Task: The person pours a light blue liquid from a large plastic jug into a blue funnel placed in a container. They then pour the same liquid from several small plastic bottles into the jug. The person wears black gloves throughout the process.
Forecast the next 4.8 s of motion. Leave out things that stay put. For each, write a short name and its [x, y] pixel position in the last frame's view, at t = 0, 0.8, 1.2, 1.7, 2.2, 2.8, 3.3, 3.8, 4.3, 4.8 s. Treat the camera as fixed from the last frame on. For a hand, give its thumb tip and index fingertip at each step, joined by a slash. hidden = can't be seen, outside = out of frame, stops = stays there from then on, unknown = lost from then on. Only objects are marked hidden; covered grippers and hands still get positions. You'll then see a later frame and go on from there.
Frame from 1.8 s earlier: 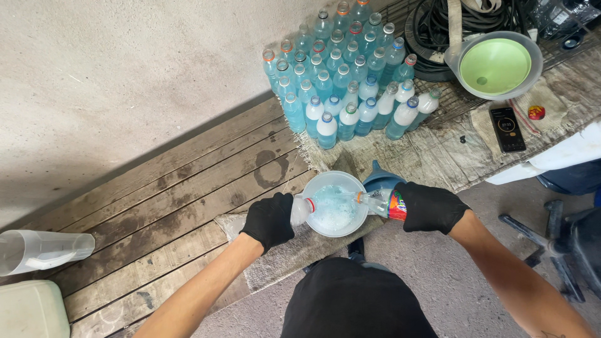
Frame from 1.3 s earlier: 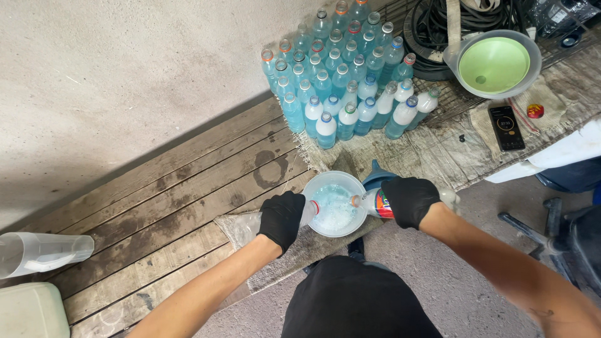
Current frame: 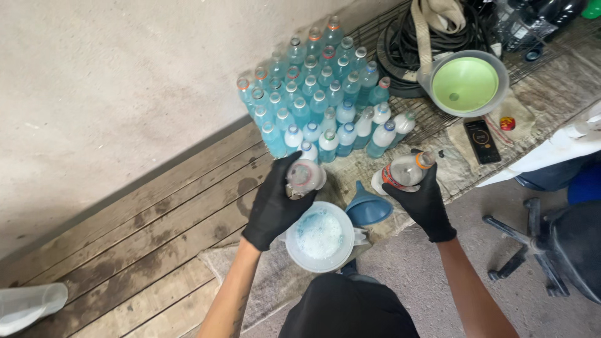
clear bottle with red neck ring: [304, 177] [355, 164] [351, 160] [348, 158] [342, 161] stops
clear bottle with red label: [400, 175] [377, 160] [371, 154] [364, 149] stops
clear bottle with blue neck ring: [308, 153] [308, 153] [308, 153] [308, 153] [310, 157] [306, 158] [304, 159] [296, 172] [266, 193] [254, 243]
clear bottle with blue neck ring: [381, 140] [381, 140] [381, 140] [381, 140] [387, 145] [422, 183] [381, 216] [386, 232] [383, 228] [387, 225]
left hand: [318, 190]/[300, 153] [355, 171]/[359, 147] [351, 169]/[353, 144] [347, 168]/[348, 140] [322, 172]/[310, 152] [316, 166]/[296, 148] [315, 160]/[296, 152] [297, 164]/[289, 157] [279, 185]/[274, 179] [293, 239]/[283, 232]
right hand: [379, 188]/[410, 154] [370, 168]/[384, 144] [367, 162]/[381, 137] [382, 145]/[391, 123] [391, 141]/[400, 131] [443, 176]/[446, 159] [364, 212]/[360, 199] [338, 232]/[337, 221] [339, 235]/[341, 228] [344, 236]/[347, 231]

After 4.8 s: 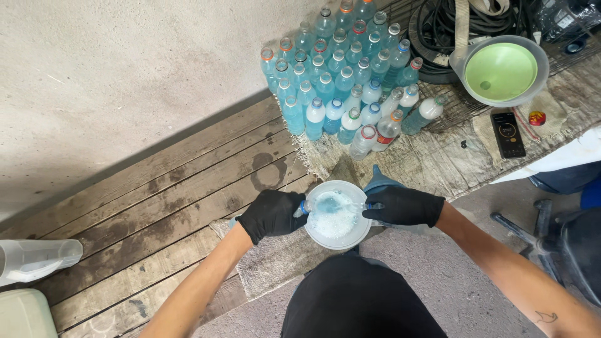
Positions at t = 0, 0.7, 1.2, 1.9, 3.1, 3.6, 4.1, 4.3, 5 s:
clear bottle with blue neck ring: [268, 216] [265, 228] stops
clear bottle with blue neck ring: [402, 210] [416, 215] [419, 214] [421, 213] [424, 212] [425, 213] [426, 212] [425, 211] [420, 210]
left hand: [310, 214]/[300, 207] [314, 232]/[303, 222] [312, 231]/[302, 224] [312, 231]/[303, 224] [308, 230]/[300, 222] [307, 229]/[300, 222] [310, 228]/[303, 221] stops

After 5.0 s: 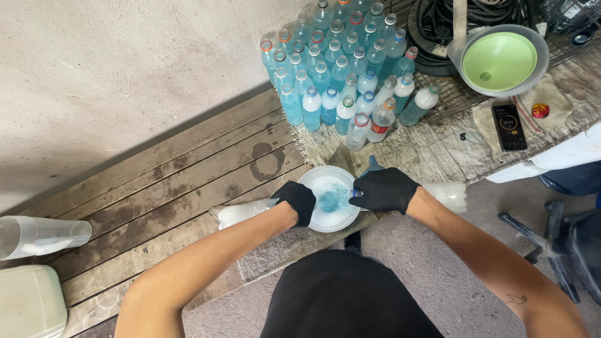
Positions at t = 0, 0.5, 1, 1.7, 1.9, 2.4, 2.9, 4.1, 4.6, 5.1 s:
clear bottle with red neck ring: [358, 131] [358, 131] [358, 131] [358, 131] [358, 131] [358, 131] [358, 131] [358, 131] [358, 131] [371, 120]
clear bottle with blue neck ring: [263, 210] [262, 210] [261, 211] [261, 215] [261, 219] [270, 217] [227, 177] [239, 84] stops
clear bottle with blue neck ring: [410, 195] [398, 192] [395, 191] [404, 188] [409, 183] [403, 188] [305, 135] [254, 78] [258, 74] [258, 74]
left hand: [305, 213]/[300, 206] [305, 211]/[301, 204] [307, 211]/[302, 203] [311, 208]/[303, 201] [313, 208]/[304, 202] [304, 204]/[294, 196] [226, 174]/[214, 159] [238, 69]/[227, 65] [232, 71]/[206, 66] [375, 139]/[379, 118]
right hand: [350, 201]/[357, 193] [338, 207]/[349, 199] [335, 210]/[346, 200] [344, 196]/[348, 186] [346, 193]/[349, 175] [337, 186]/[338, 173] [290, 113]/[294, 93] [245, 59]/[244, 44] [289, 59]/[290, 51] [390, 111]/[394, 92]

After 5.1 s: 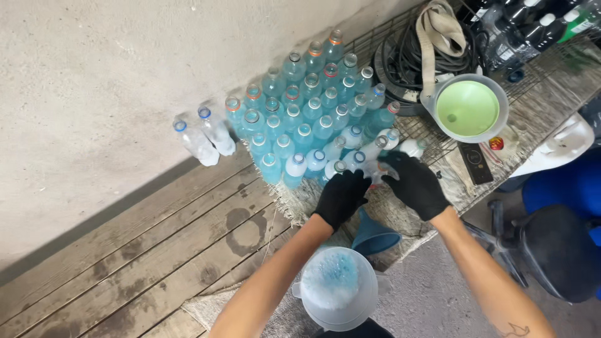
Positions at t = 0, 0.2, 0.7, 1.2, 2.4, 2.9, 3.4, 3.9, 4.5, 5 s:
clear bottle with red neck ring: [358, 180] [334, 194] [162, 194] [154, 170] stops
clear bottle with red label: [376, 175] [368, 185] [217, 202] [174, 160] stops
clear bottle with green neck ring: [333, 170] [333, 170] [333, 170] [333, 170] [333, 170] [330, 177] [283, 233] [250, 319] outside [261, 333]
wide bluish bottle with blue neck ring: [352, 162] [352, 162] [352, 162] [352, 162] [352, 162] [354, 164] [350, 165] [357, 200] [399, 237] [398, 272]
left hand: [365, 201]/[367, 178] [344, 209]/[343, 193] [164, 203]/[151, 180] [143, 163]/[134, 147] [323, 200]/[318, 176] [341, 181]/[335, 166] [286, 237]/[272, 218] [244, 335]/[227, 323] outside/[257, 327] [313, 322]/[308, 302]
right hand: [383, 176]/[384, 156] [373, 189]/[375, 175] [208, 194]/[206, 183] [151, 147]/[158, 141] [380, 173]/[384, 158] [354, 168]/[364, 149] [344, 178]/[358, 153] [354, 210]/[364, 186] [389, 249]/[406, 213] [379, 303]/[363, 271]

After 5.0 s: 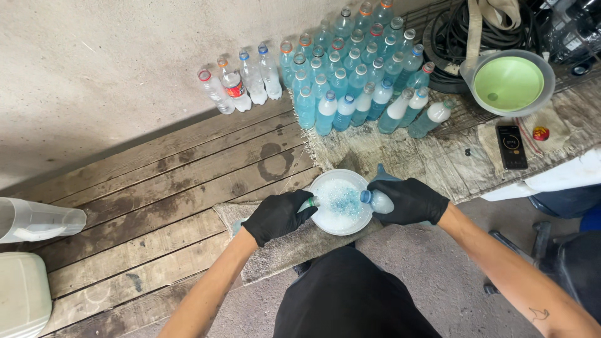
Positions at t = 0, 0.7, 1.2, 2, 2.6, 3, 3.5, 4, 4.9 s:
right hand: [374, 215]/[366, 188] [376, 217]/[367, 191] [381, 217]/[371, 191] [386, 219]/[374, 191] [387, 218]/[375, 192] [386, 218]/[373, 192] [383, 221]/[368, 192] [381, 221]/[369, 195] [381, 212]/[363, 190]

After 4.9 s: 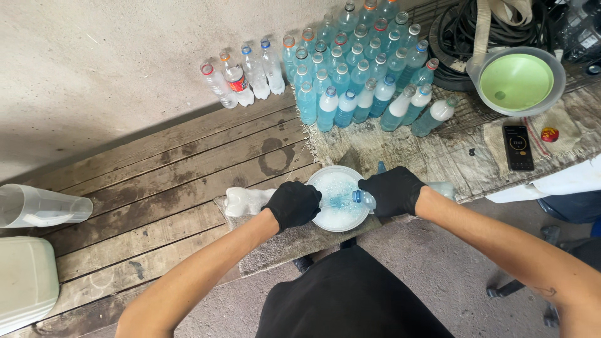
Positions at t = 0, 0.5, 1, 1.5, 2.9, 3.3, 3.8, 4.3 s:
clear bottle with green neck ring: [269, 202] [277, 199] [264, 201] [183, 136] [186, 100] stops
wide bluish bottle with blue neck ring: [404, 196] [411, 187] [363, 172] [250, 122] [205, 97] stops
slim clear plastic bottle: [397, 110] [397, 110] [397, 110] [397, 110] [397, 110] [397, 110] [403, 109] [345, 113]
round-shouldered clear plastic bottle: [434, 116] [434, 116] [434, 116] [434, 116] [434, 116] [434, 116] [442, 115] [463, 137]
left hand: [319, 207]/[309, 200] [322, 203]/[315, 202] [294, 193]/[290, 176] [189, 130]/[177, 119] [187, 105]/[161, 102] [378, 123]/[374, 99] [421, 103]/[406, 92] [354, 107]/[345, 91]
right hand: [375, 210]/[358, 187] [378, 187]/[365, 183] [353, 189]/[352, 156] [247, 128]/[245, 98] [304, 109]/[311, 103] [431, 130]/[467, 115] [424, 121]/[451, 104] [437, 144]/[463, 120]

